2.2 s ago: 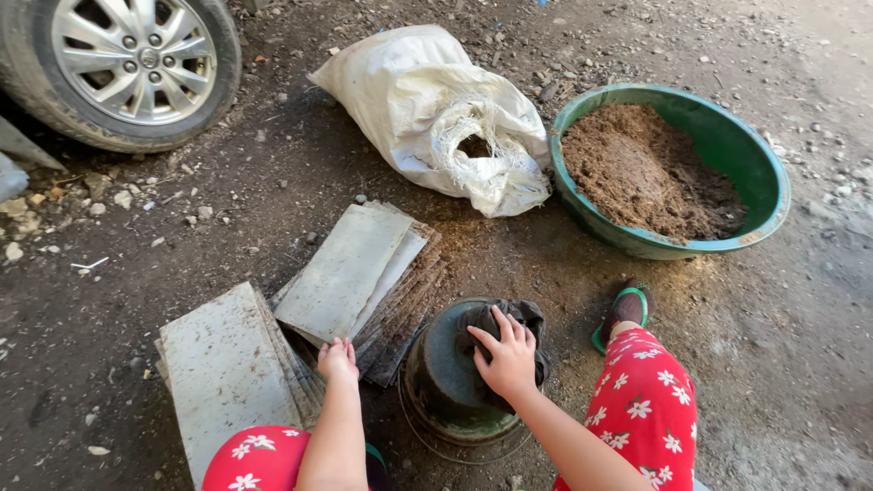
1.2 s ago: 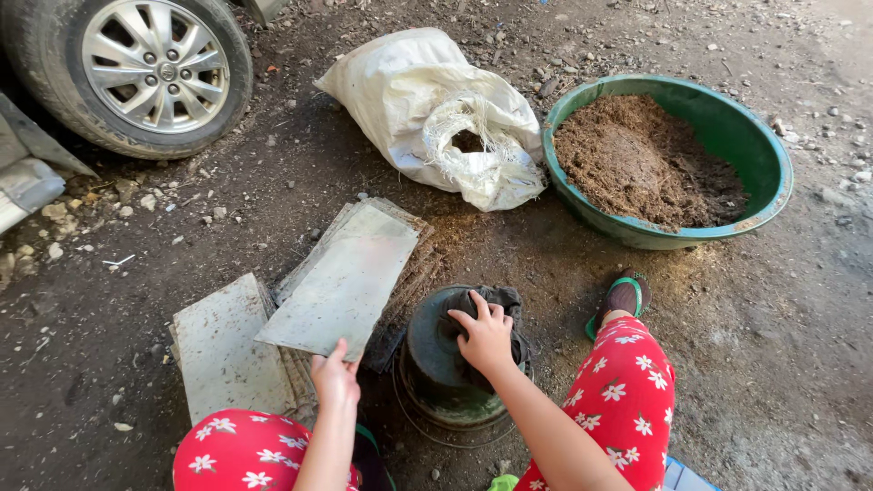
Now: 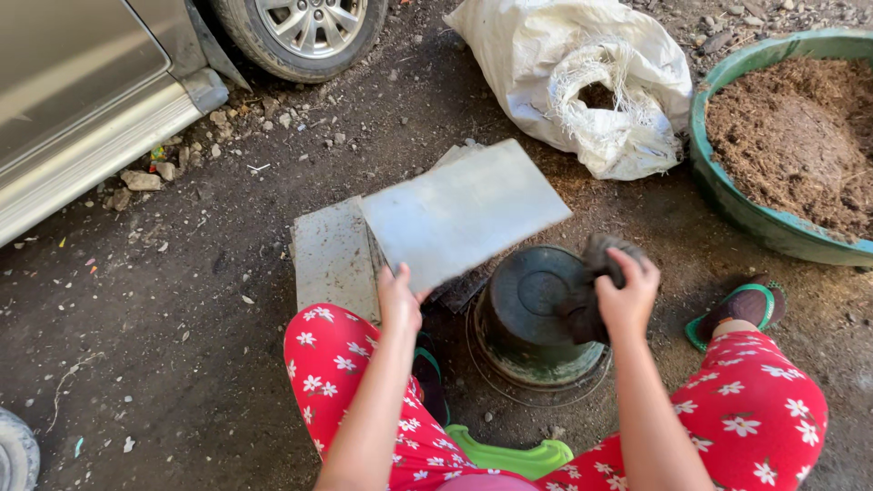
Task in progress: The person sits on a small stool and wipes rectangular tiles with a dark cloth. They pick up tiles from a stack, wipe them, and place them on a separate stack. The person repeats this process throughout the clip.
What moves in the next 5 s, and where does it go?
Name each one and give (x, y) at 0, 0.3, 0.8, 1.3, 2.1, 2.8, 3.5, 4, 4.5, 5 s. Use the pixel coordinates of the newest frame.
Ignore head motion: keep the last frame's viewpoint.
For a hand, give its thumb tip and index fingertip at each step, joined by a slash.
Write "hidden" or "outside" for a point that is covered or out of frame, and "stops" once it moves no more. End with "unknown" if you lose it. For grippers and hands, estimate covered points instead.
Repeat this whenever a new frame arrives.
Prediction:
gray rectangular tile: (464, 213) (511, 295) (536, 308) (531, 304) (542, 304) (525, 291) (535, 283) (547, 284) stops
dark cloth: (600, 284) (595, 267) (541, 301) (541, 232) (620, 208) (680, 260) (692, 256) (716, 235) (710, 216) (680, 239)
left hand: (403, 258)/(402, 251) (459, 332)/(462, 326) (475, 360)/(477, 356) (470, 333)/(470, 328) (484, 338)/(479, 328) (476, 337)/(475, 335) (586, 160)/(564, 177) (621, 128)/(642, 150) (597, 135)/(638, 146) (597, 242)/(618, 196)
right hand: (602, 273)/(613, 244) (611, 259)/(613, 222) (537, 318)/(520, 298) (547, 264)/(520, 243) (606, 237)/(593, 216) (680, 255)/(680, 225) (698, 260)/(700, 222) (710, 247)/(725, 205) (687, 226)/(702, 187) (671, 248)/(691, 211)

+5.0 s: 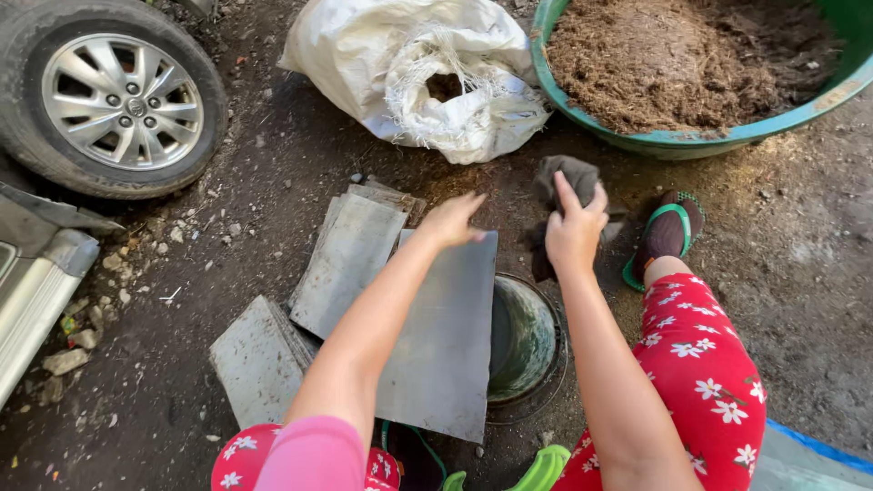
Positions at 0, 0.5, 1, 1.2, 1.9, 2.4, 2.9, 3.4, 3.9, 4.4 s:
gray rectangular tile: (436, 331) (460, 338) (469, 329) (461, 335) (453, 336) (454, 337) (445, 335) (447, 336) (436, 349) (444, 348)
dark cloth: (563, 205) (513, 229) (427, 337) (477, 294) (540, 257) (541, 249) (455, 284) (541, 257) (427, 275) (467, 257)
left hand: (492, 240)/(492, 185) (415, 271)/(385, 272) (393, 354)/(399, 349) (397, 360)/(407, 361) (398, 357)/(400, 355) (403, 356)/(405, 353) (395, 356)/(396, 365) (403, 355)/(395, 363) (375, 349)/(386, 356) (387, 353)/(390, 360)
right hand: (560, 216)/(559, 174) (517, 239)/(503, 199) (408, 383)/(379, 366) (467, 334)/(441, 314) (528, 275)/(508, 252) (536, 265)/(515, 245) (457, 324)/(426, 307) (531, 281)/(511, 260) (435, 311)/(405, 299) (454, 271)/(436, 258)

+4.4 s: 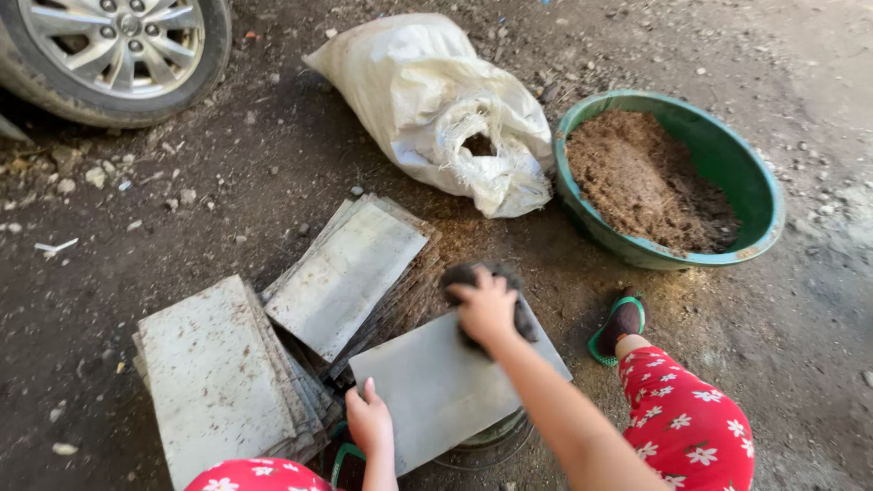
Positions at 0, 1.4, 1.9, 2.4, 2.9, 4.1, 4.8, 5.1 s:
gray rectangular tile: (454, 379) (444, 310) (452, 312) (455, 306) (492, 251) (486, 324) (493, 318) (490, 311)
dark cloth: (483, 297) (565, 278) (537, 256) (522, 313) (686, 186) (584, 286) (525, 318) (517, 312)
left hand: (368, 376)/(362, 385) (369, 341)/(354, 339) (367, 352)/(357, 355) (359, 352)/(359, 350) (406, 345)/(418, 350) (478, 278)/(455, 284) (488, 290)/(464, 301) (482, 284)/(460, 293)
right hand: (468, 308)/(451, 291) (577, 296)/(561, 262) (541, 266)/(522, 245) (521, 285)/(518, 258) (613, 200)/(597, 177) (589, 270)/(573, 249) (529, 286)/(510, 266) (527, 288)/(517, 261)

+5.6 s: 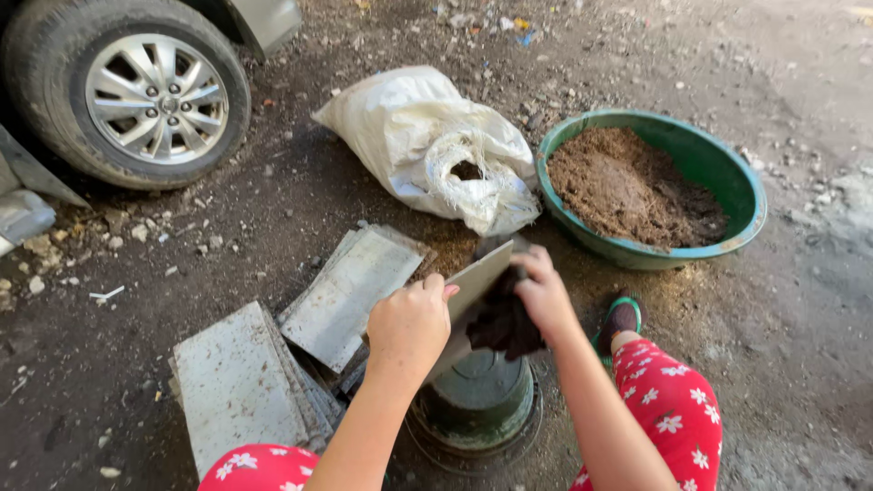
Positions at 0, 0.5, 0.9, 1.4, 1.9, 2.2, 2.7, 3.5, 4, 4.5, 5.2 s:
gray rectangular tile: (461, 300) (473, 303) (473, 301) (475, 302) (472, 302) (443, 306) (435, 339) (467, 343) (455, 359) (459, 366) (466, 374)
dark cloth: (505, 307) (496, 358) (494, 360) (495, 360) (493, 356) (513, 304) (544, 272) (582, 311) (524, 316) (505, 334) (448, 333)
left hand: (452, 287)/(435, 300) (461, 294)/(442, 307) (460, 291)/(439, 304) (460, 291)/(440, 303) (462, 291)/(440, 300) (407, 314)/(383, 311) (370, 353)/(355, 342) (415, 400)/(417, 397) (394, 416)/(390, 412) (400, 426)/(405, 428) (399, 439)/(401, 436)
right hand: (519, 292)/(509, 268) (504, 323)/(498, 300) (502, 326)/(497, 304) (503, 328)/(498, 305) (498, 333)/(493, 310) (517, 305)/(511, 288) (520, 294)/(509, 278) (599, 289)/(595, 261) (535, 301)/(521, 277) (503, 364)/(481, 345) (445, 362)/(434, 358)

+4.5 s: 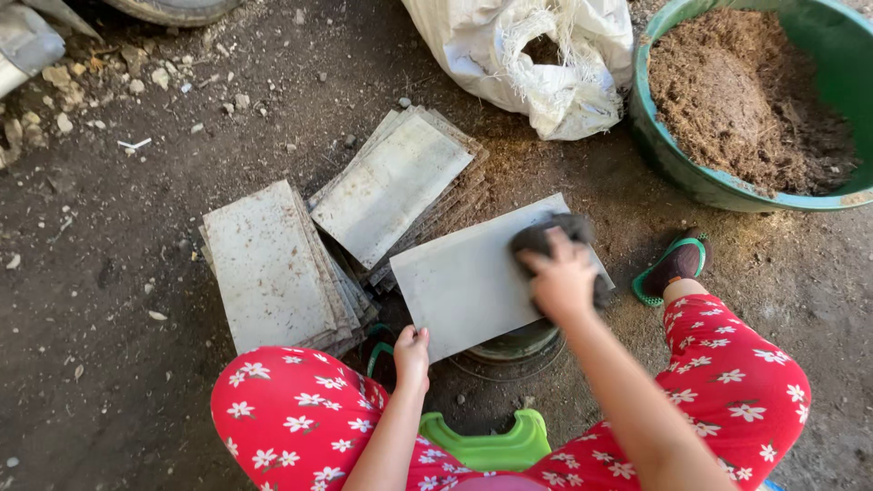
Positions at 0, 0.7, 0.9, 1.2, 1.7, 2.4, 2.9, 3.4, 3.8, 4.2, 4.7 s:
gray rectangular tile: (495, 277) (500, 286) (500, 287) (503, 276) (497, 277) (511, 277) (506, 280) (501, 294) (493, 280) (486, 279) (453, 255)
dark cloth: (554, 255) (492, 245) (658, 226) (620, 215) (612, 212) (630, 210) (492, 250) (629, 214) (481, 263) (589, 254) (626, 239)
left hand: (426, 324)/(430, 325) (424, 335)/(425, 332) (427, 335)/(427, 332) (480, 394)/(478, 384) (496, 258)/(504, 231) (503, 222)/(458, 182) (419, 291)/(404, 296) (407, 305)/(400, 309) (401, 297)/(396, 302) (405, 298)/(397, 302) (362, 276)/(373, 275)
right hand: (544, 285)/(524, 262) (483, 275)/(472, 268) (623, 216)/(621, 210) (618, 222)/(604, 204) (619, 223)/(607, 194) (634, 223)/(624, 189) (483, 281)/(461, 259) (598, 213)/(588, 198) (480, 287)/(456, 274) (578, 263)/(563, 238) (633, 224)/(636, 192)

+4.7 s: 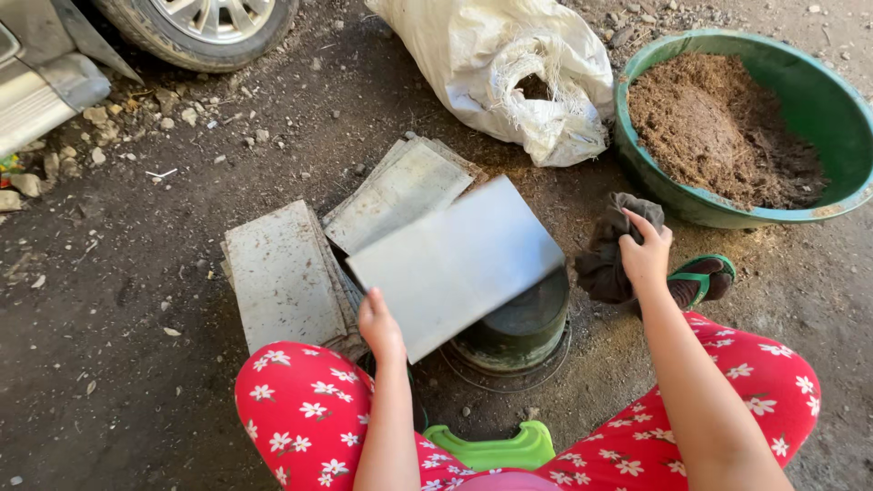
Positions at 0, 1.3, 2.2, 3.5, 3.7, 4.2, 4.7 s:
gray rectangular tile: (457, 267) outside outside outside outside outside hidden
dark cloth: (617, 250) (524, 292) stops
left hand: (372, 287)/(381, 288) (310, 229)/(307, 215) (309, 288)/(298, 265) (330, 296)/(327, 271) (328, 302)/(324, 277) (338, 308)/(333, 284) (363, 245)/(345, 237)
right hand: (621, 235)/(622, 206) outside outside/(728, 455) outside outside outside unknown

